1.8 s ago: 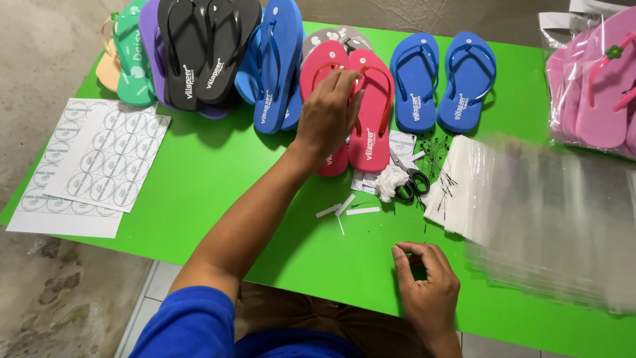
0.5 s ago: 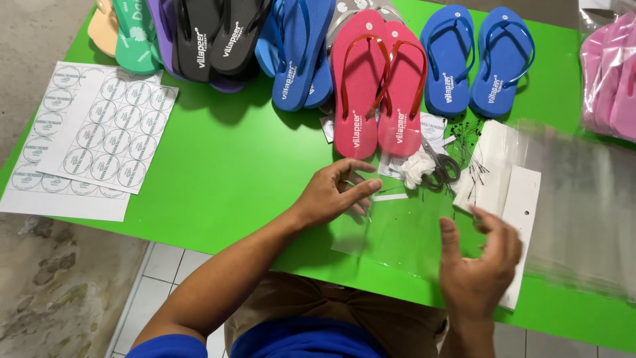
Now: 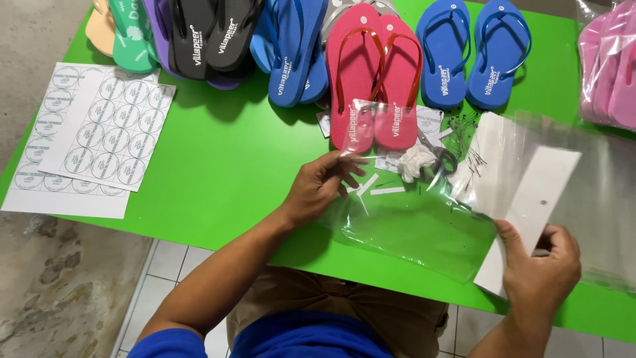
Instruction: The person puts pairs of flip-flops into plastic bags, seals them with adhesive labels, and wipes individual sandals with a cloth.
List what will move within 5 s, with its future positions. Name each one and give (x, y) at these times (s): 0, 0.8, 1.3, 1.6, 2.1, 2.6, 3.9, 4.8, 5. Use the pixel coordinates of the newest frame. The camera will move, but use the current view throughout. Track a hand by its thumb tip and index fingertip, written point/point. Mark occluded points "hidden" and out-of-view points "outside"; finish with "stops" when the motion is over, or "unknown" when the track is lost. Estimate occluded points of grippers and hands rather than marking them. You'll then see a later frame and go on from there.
clear plastic bag with white header: (445, 194) (308, 175) (295, 184) (301, 188) stops
red flip-flop (left foot): (353, 78) (353, 78) (353, 78) (353, 78) (353, 78) (353, 78) (379, 50) (381, 57) (375, 46)
red flip-flop (right foot): (399, 83) (399, 83) (399, 83) (399, 83) (399, 83) (399, 83) (435, 52) (453, 56) (460, 55)
left hand: (344, 173)/(364, 161) (221, 143)/(212, 155) (326, 196)/(316, 154) (286, 163)/(265, 127) (274, 161)/(250, 126) (335, 112)/(320, 79) (363, 113)/(351, 99) (396, 145)/(366, 102) (378, 120)/(362, 102)
right hand: (501, 225)/(531, 242) (398, 197)/(397, 225) (314, 220)/(331, 185) (314, 227)/(332, 190) (355, 216)/(384, 190) (360, 211)/(391, 188) (419, 109)/(441, 99) (443, 110)/(436, 110) (446, 110)/(440, 108)

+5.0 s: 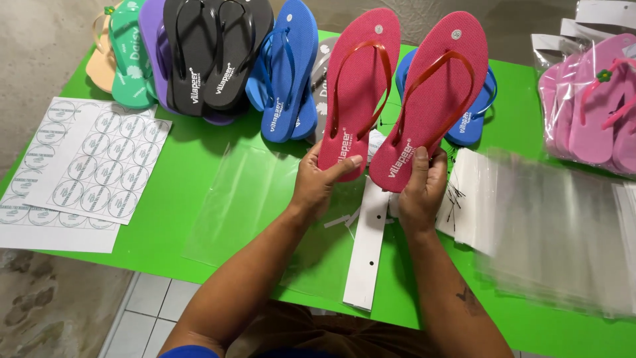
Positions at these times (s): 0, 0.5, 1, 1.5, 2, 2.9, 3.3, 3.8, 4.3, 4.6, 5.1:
red flip-flop (left foot): (358, 92) (348, 94) (366, 91) (405, 143) (396, 125) (389, 129) (390, 128) (393, 128) (458, 154) (525, 157) (527, 170)
red flip-flop (right foot): (432, 101) (417, 109) (420, 113) (402, 201) (385, 181) (378, 188) (376, 186) (382, 188) (433, 213) (491, 209) (490, 220)
left hand: (362, 157)/(347, 140) (364, 156)/(349, 152) (377, 167)/(360, 155) (351, 202)/(352, 177) (338, 131)/(330, 131) (335, 132)/(327, 145) (338, 131)/(329, 139) (333, 136)/(331, 133) (344, 147)/(358, 155) (396, 253)/(361, 200) (398, 277)/(363, 209)
right hand: (423, 148)/(417, 146) (415, 150)/(407, 149) (410, 150)/(402, 152) (472, 137)/(466, 138) (460, 135)/(455, 142) (447, 135)/(437, 151) (454, 133)/(446, 154) (456, 142)/(457, 140) (522, 179)/(528, 175) (589, 207)/(583, 215) (584, 221)/(609, 224)

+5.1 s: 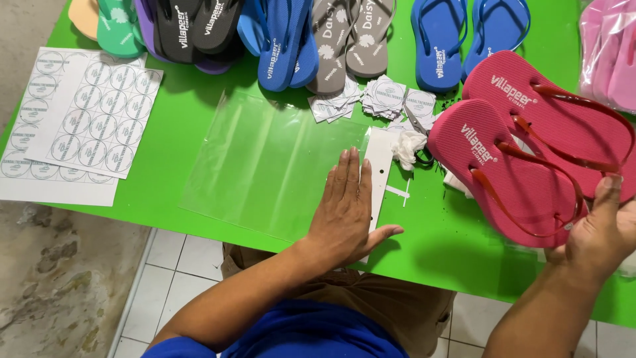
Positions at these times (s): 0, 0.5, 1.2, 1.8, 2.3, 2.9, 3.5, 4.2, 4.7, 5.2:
clear plastic bag with white header: (290, 173) (290, 175) (281, 171) (259, 173) (260, 171) (274, 171) (262, 173) (262, 166) (253, 166) (253, 160)
red flip-flop (left foot): (556, 117) (547, 128) (530, 136) (448, 175) (462, 160) (423, 168) (396, 173) (369, 167) (346, 162) (343, 158)
red flip-flop (right foot): (507, 174) (499, 183) (487, 195) (438, 241) (433, 231) (400, 233) (366, 225) (349, 215) (332, 214) (330, 216)
left hand: (402, 232)/(367, 162) (386, 211)/(377, 156) (351, 189)/(357, 143) (338, 173)/(340, 134) (336, 182)/(346, 137) (354, 183)/(363, 134) (331, 212)/(330, 166) (322, 219)/(318, 178) (330, 223)/(331, 175) (331, 178)/(340, 136)
right hand: (616, 173)/outside (610, 181)/outside (599, 185)/(635, 181) (513, 180)/(517, 174) (529, 174)/(560, 160) (484, 184)/(497, 174) (455, 192)/(481, 170) (398, 219)/(436, 176) (370, 216)/(415, 172) (370, 218)/(413, 174)

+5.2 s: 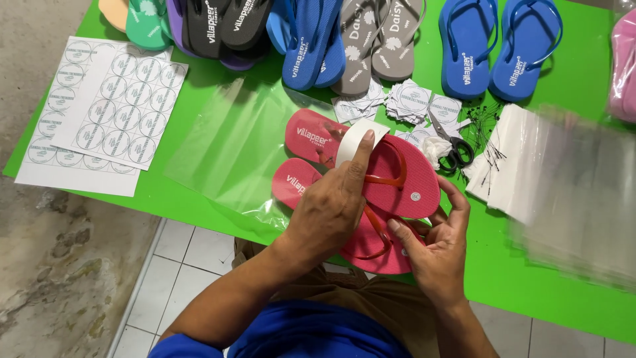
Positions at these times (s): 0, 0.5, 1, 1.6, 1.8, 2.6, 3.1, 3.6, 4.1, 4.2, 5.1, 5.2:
clear plastic bag with white header: (276, 159) (285, 150) (296, 149) (284, 156) (282, 156) (306, 165) (314, 183) (316, 176) stops
red flip-flop (left foot): (366, 161) (356, 164) (372, 151) (360, 152) (354, 155) (333, 140) (308, 149) (309, 131) stops
red flip-flop (right foot): (350, 219) (346, 219) (355, 207) (343, 212) (342, 214) (313, 199) (297, 208) (303, 186) (304, 190) (305, 190) (296, 185) (297, 184)
left hand: (355, 181)/(368, 140) (363, 183)/(382, 147) (328, 213)/(336, 174) (354, 202)/(353, 146) (360, 175)/(367, 134) (373, 232)/(395, 192) (410, 243)/(440, 202) (320, 167)/(331, 126) (303, 148)/(291, 116) (269, 132)/(259, 108) (276, 140)/(267, 108) (278, 140)/(270, 107)
right hand: (391, 224)/(437, 180) (399, 212)/(399, 191) (415, 196)/(414, 178) (400, 203)/(401, 180) (394, 210)/(395, 192) (387, 189)/(377, 185) (372, 210)/(360, 185) (374, 180)/(374, 186) (377, 205)/(368, 186) (379, 214)/(366, 186) (359, 215)/(363, 178) (356, 214)/(366, 172)

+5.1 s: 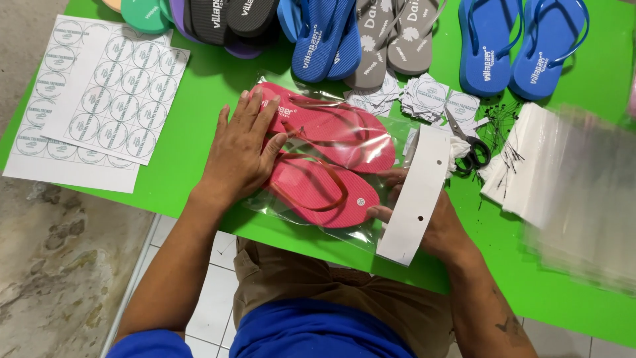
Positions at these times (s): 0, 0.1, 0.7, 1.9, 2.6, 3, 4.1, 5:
small square logo label: hidden hidden hidden hidden (434, 98) (456, 89) (489, 143) (391, 179)
left hand: (286, 135)/(276, 100) (288, 135)/(278, 99) (287, 139)/(279, 100) (420, 94)/(435, 76) (427, 105)/(449, 84) (463, 69)/(453, 74) (463, 125)/(459, 123) (355, 221)/(352, 218)
right hand: (372, 215)/(376, 177) (369, 214)/(380, 171) (350, 213)/(381, 151) (480, 148)/(475, 148) (474, 148)/(471, 149) (484, 147)/(482, 146) (504, 134)/(501, 152) (415, 187)/(417, 207)

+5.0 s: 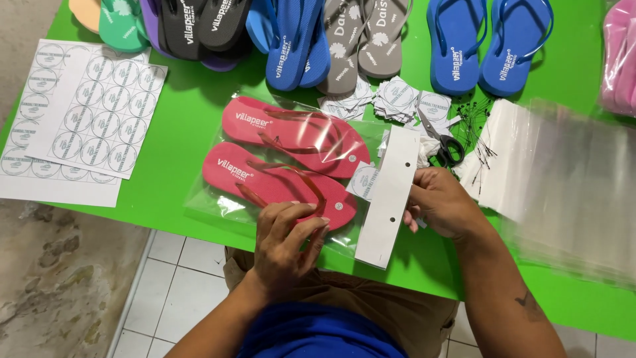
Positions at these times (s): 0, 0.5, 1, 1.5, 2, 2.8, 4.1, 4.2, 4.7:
clear plastic bag with white header: (302, 181) (300, 179) (301, 181) (305, 184) (322, 195) (351, 201) (384, 187) (382, 187) (378, 188)
red flip-flop (left foot): (296, 136) (296, 136) (296, 136) (296, 136) (296, 168) (308, 194) (343, 198) (340, 198) (337, 198)
red flip-flop (right foot): (280, 186) (280, 186) (280, 186) (280, 186) (310, 222) (352, 236) (410, 206) (406, 206) (401, 208)
small square logo label: (365, 181) (334, 179) (335, 181) (335, 181) (355, 182) (373, 176) (389, 144) (387, 144) (385, 148)
left hand: (325, 224)/(322, 221) (327, 228)/(323, 223) (325, 227)/(322, 224) (212, 149)/(179, 128) (233, 233)/(218, 201) (360, 100)/(353, 110) (348, 87)/(347, 107) (342, 81)/(345, 106) (325, 78)/(347, 99)
right hand: (388, 188)/(390, 207) (350, 172)/(368, 194) (392, 189)/(402, 204) (390, 195)/(416, 168) (407, 156)/(400, 145) (440, 127)/(419, 128) (454, 102)/(450, 123) (461, 100)/(449, 126) (489, 90)/(466, 132)

